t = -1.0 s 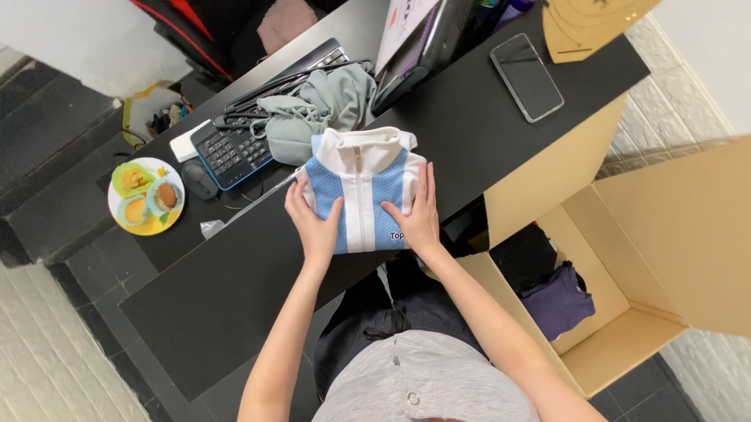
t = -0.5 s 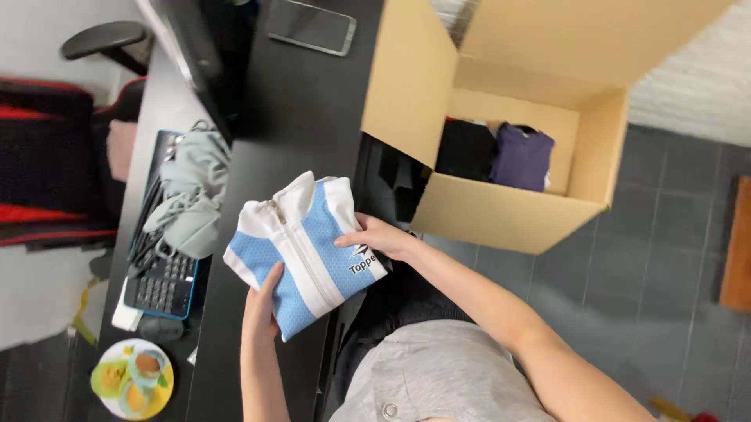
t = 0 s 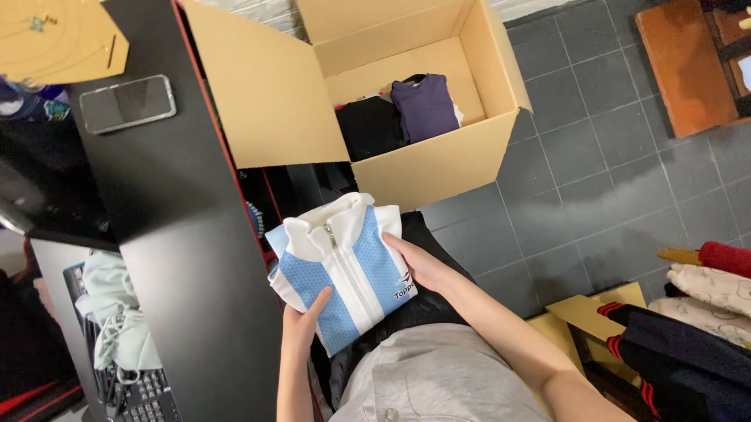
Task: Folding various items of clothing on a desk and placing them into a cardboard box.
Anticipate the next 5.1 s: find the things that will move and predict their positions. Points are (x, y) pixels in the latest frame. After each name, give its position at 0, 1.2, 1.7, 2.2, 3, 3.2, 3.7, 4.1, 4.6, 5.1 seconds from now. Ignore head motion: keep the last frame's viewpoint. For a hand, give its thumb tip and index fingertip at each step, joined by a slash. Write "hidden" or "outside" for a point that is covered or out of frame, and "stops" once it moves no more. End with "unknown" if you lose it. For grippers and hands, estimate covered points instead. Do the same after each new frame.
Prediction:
blue and white zip jacket: (344, 270) (479, 78) (470, 91) (461, 101) (468, 90) (468, 90) (459, 84) stops
left hand: (328, 289)/(314, 270) (466, 80)/(449, 90) (457, 109)/(443, 116) (439, 126)/(429, 93) (429, 132)/(422, 100) (429, 133)/(423, 100) (422, 147)/(416, 134) (372, 196)/(366, 185) outside outside
right hand: (383, 235)/(368, 244) (503, 74)/(510, 74) (495, 84)/(500, 78) (484, 104)/(490, 98) (448, 104)/(438, 93) (446, 102)/(439, 90) (457, 107)/(451, 99) (411, 141)/(404, 142) (326, 242)/(320, 248) (173, 327)/(168, 333)

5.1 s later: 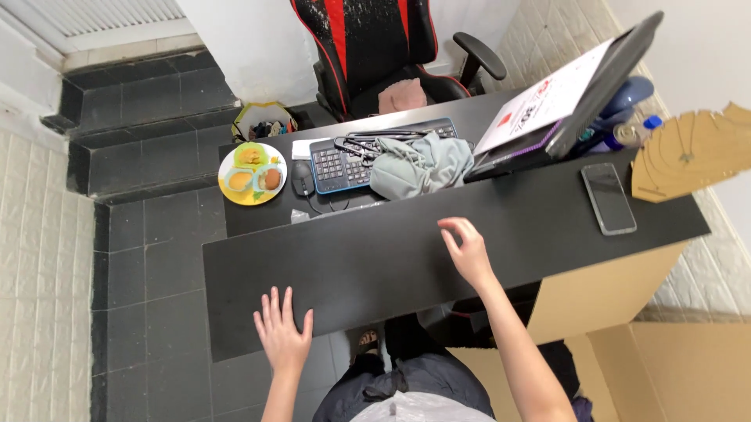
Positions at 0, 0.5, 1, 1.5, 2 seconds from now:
gray-green lace-up garment: (420, 165) (420, 172) (433, 149) (442, 140) (363, 252)
left hand: (309, 313)/(288, 290) (308, 308)/(288, 289) (306, 306)/(287, 289) (367, 249)/(343, 229) (339, 237)/(353, 223)
right hand: (445, 232)/(439, 227) (408, 194)/(417, 147) (453, 149)/(446, 131) (467, 171)/(469, 143) (391, 273)/(401, 242)

